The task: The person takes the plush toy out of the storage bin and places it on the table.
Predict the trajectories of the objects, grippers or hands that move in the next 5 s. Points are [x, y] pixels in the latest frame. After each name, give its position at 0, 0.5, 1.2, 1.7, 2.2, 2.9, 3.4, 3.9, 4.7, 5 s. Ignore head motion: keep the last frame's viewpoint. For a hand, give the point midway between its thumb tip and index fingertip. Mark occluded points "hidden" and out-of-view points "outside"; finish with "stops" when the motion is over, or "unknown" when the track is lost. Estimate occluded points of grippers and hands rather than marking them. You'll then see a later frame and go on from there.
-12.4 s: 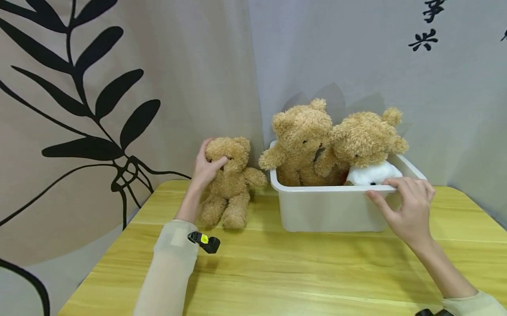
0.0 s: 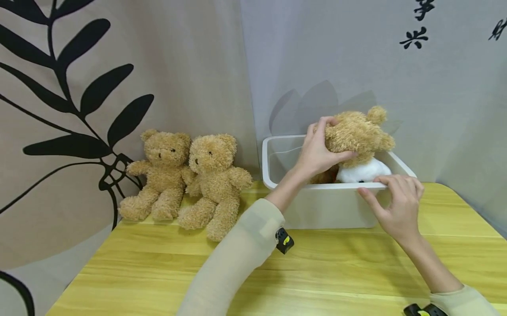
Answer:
tan teddy bear: [354, 142] [353, 143] [358, 110] [341, 70] [281, 69] [199, 94] [167, 121] [145, 157] [122, 201] [119, 218]
left hand: [343, 138] [337, 135] [332, 106] [300, 81] [235, 78] [149, 84] [110, 96] [103, 118] [102, 152] [107, 164]

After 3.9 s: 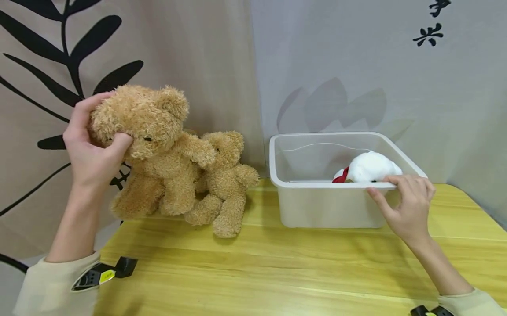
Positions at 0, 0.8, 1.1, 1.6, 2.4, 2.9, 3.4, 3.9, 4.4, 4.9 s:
tan teddy bear: [154, 154] [132, 196] [129, 212] [117, 247] [115, 250] stops
left hand: [114, 114] [112, 148] [117, 159] [124, 183] [118, 181] [117, 179] [117, 171] [134, 157] [188, 150] [241, 150]

